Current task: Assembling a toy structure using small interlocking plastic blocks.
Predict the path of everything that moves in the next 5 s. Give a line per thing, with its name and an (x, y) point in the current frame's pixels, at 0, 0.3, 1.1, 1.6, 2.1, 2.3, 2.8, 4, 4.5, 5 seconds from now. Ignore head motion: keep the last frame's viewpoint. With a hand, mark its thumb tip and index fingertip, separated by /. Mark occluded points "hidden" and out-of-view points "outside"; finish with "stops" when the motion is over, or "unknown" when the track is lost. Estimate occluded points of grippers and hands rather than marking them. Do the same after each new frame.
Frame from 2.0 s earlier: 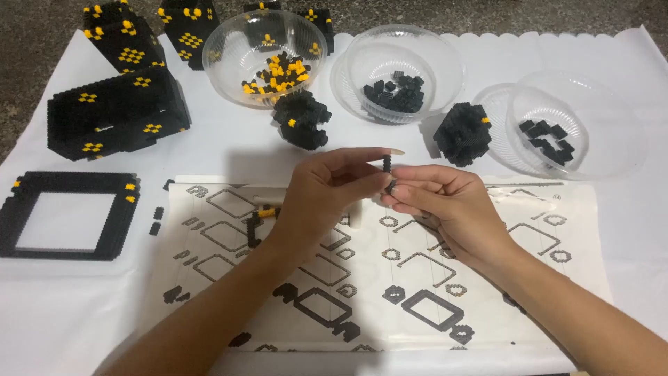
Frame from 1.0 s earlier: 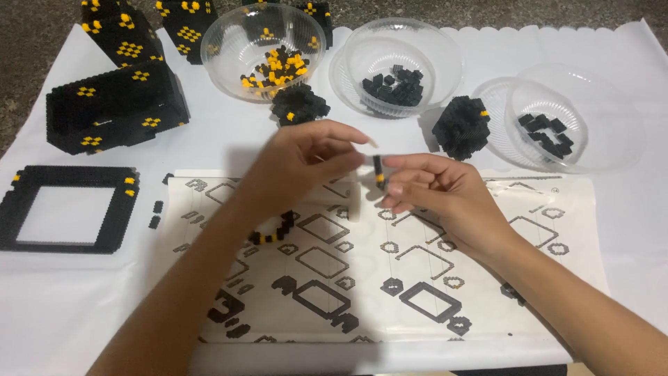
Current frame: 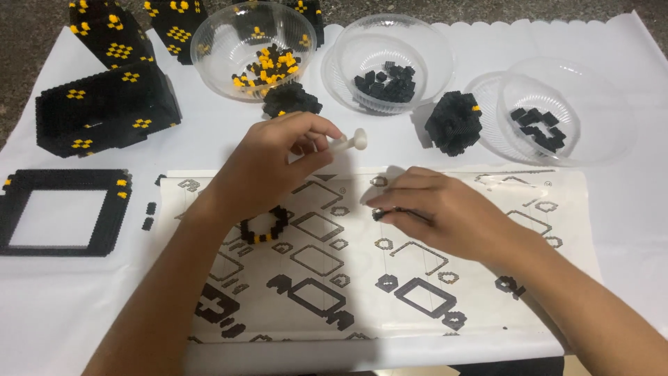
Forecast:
black and yellow block strip: (390, 212) (388, 193) (399, 193) (402, 194) (398, 192) (404, 178) (417, 163) (395, 186) stops
small white plastic hammer: (353, 141) (351, 132) (366, 154) (317, 161) (273, 167) stops
tiny black block: hidden hidden (376, 198) (376, 198) (382, 189) hidden hidden (389, 169) stops
left hand: (332, 156)/(341, 138) (331, 150)/(340, 133) (337, 158)/(350, 151) (332, 168)/(342, 146) (367, 192)/(380, 182) (375, 212)/(392, 184) (373, 196)/(386, 179) (387, 173)/(379, 140) stops
right hand: (380, 216)/(368, 209) (394, 197)/(380, 187) (410, 210)/(401, 192) (407, 215)/(393, 195) (402, 203)/(392, 195) (412, 194)/(399, 184) (417, 171)/(412, 161) (395, 191)/(390, 175) (389, 190)/(384, 173) (389, 192)/(385, 177)

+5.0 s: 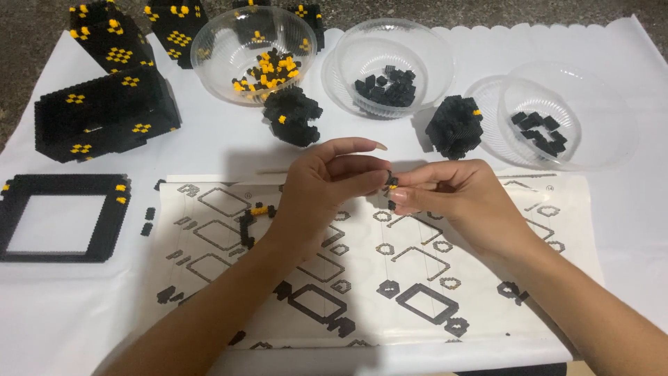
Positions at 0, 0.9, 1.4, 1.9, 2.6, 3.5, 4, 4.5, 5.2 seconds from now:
black and yellow block strip: (392, 192) (391, 190) (383, 197) (378, 202) (384, 193) stops
tiny black block: (388, 175) (385, 168) (369, 161) (352, 161) (366, 160) (378, 178) stops
left hand: (386, 176)/(379, 143) (379, 175)/(371, 143) (366, 163)/(369, 145) (361, 168)/(357, 150) (363, 165)/(365, 153) (373, 179)/(381, 164) stops
right hand: (390, 197)/(386, 182) (393, 189)/(381, 186) (387, 199)/(380, 180) (381, 204)/(376, 189) (387, 194)/(379, 175) (392, 192)/(393, 167) stops

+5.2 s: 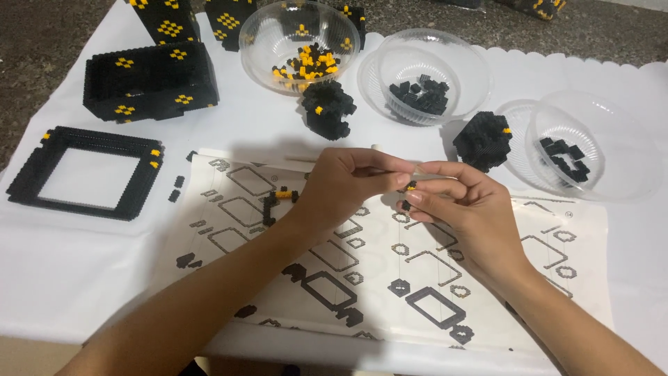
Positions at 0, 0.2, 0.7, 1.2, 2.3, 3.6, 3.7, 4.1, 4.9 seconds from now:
black and yellow block strip: (409, 194) (410, 195) (411, 219) (413, 213) (414, 214) (416, 216) (420, 215) (426, 212) (377, 138)
small white plastic hammer: (374, 148) (374, 148) (375, 161) (379, 149) (423, 202) (415, 187) (396, 166) (382, 165) (382, 165)
tiny black block: (408, 182) (410, 181) (405, 201) (400, 218) (404, 216) (408, 219) (410, 218) hidden hidden
left hand: (406, 178)/(412, 167) (407, 179)/(415, 169) (352, 165)/(359, 149) (350, 150)/(363, 148) (408, 206)/(413, 200) (399, 187)/(404, 194) (377, 169)/(383, 168) (397, 184)/(407, 172) (374, 150)/(378, 120)
right hand: (414, 196)/(418, 171) (414, 196)/(417, 170) (423, 213)/(413, 199) (426, 217)/(410, 191) (426, 209)/(411, 189) (428, 213)/(415, 199) (432, 211)/(415, 193) (435, 202)/(426, 165) (450, 170)/(453, 147)

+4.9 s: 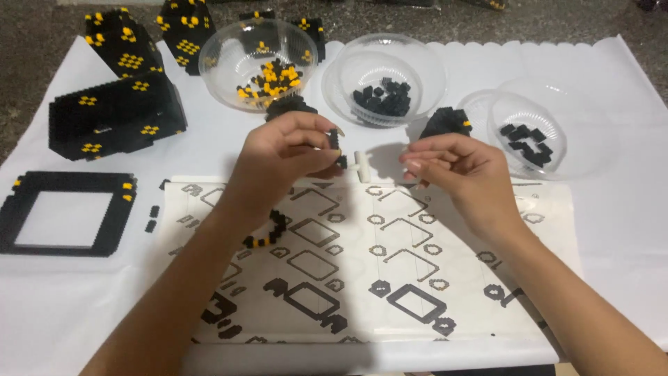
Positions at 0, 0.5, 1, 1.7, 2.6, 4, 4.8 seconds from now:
black and yellow block strip: (336, 147) (110, 37) (120, 43) (128, 42) (149, 52) (333, 148) (340, 145)
left hand: (334, 159)/(335, 130) (113, 48)/(89, 10) (125, 56)/(113, 32) (134, 60)/(125, 35) (149, 65)/(141, 39) (337, 153)/(338, 125) (346, 165)/(340, 121)
right hand: (410, 169)/(411, 147) (380, 118)/(371, 125) (264, 78)/(259, 84) (245, 75)/(243, 73) (252, 60)/(258, 60) (405, 164)/(396, 156) (400, 169)/(389, 156)

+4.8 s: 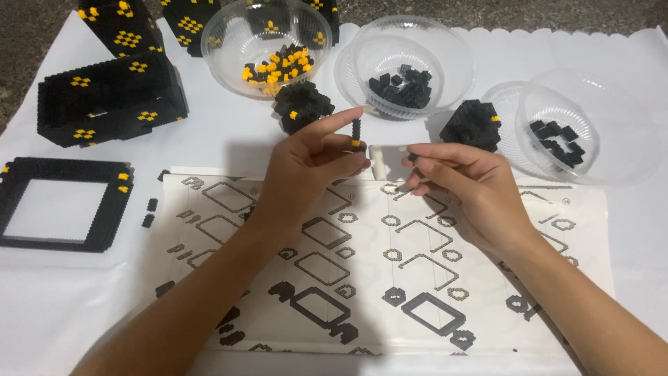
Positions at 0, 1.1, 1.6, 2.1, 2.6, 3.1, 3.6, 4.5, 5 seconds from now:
black and yellow block strip: (357, 138) (369, 152) (378, 156) (382, 158) (384, 157) (387, 163) (376, 162) (386, 161) (386, 161)
tiny black block: (412, 157) (397, 178) (400, 176) (402, 174) (401, 177) stops
left hand: (363, 162)/(358, 111) (374, 170)/(375, 154) (384, 177)/(383, 156) (385, 178)/(385, 160) (384, 180)/(385, 153) (385, 183)/(384, 164) (383, 184)/(379, 167) (384, 175)/(384, 161) (385, 175)/(386, 161)
right hand: (422, 167)/(410, 152) (405, 183)/(396, 172) (409, 182)/(402, 171) (412, 178)/(406, 173) (410, 180)/(407, 163) (407, 182)/(406, 166) stops

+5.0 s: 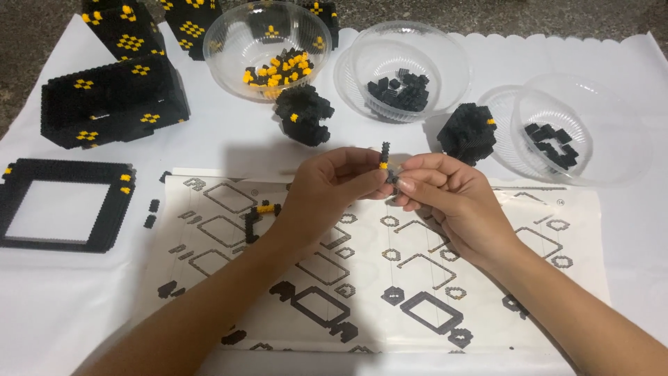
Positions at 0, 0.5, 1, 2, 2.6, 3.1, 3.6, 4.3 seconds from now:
black and yellow block strip: (384, 163) (385, 164) (391, 206) (402, 207) (406, 208) (409, 210) (411, 217) (406, 218)
small white plastic hammer: hidden hidden (379, 170) (429, 193) (440, 191) (441, 197) (457, 205) (450, 212)
left hand: (384, 176)/(384, 163) (382, 175)/(386, 161) (373, 199)/(377, 178) (364, 205)/(378, 191) (366, 226)/(383, 189) (369, 226)/(392, 193) (376, 231)/(404, 196) (372, 239)/(395, 207)
right hand: (404, 183)/(401, 171) (406, 183)/(397, 165) (405, 209)/(397, 193) (416, 215)/(407, 202) (414, 216)/(405, 193) (419, 214)/(407, 195) (424, 224)/(410, 199) (424, 219)/(409, 195)

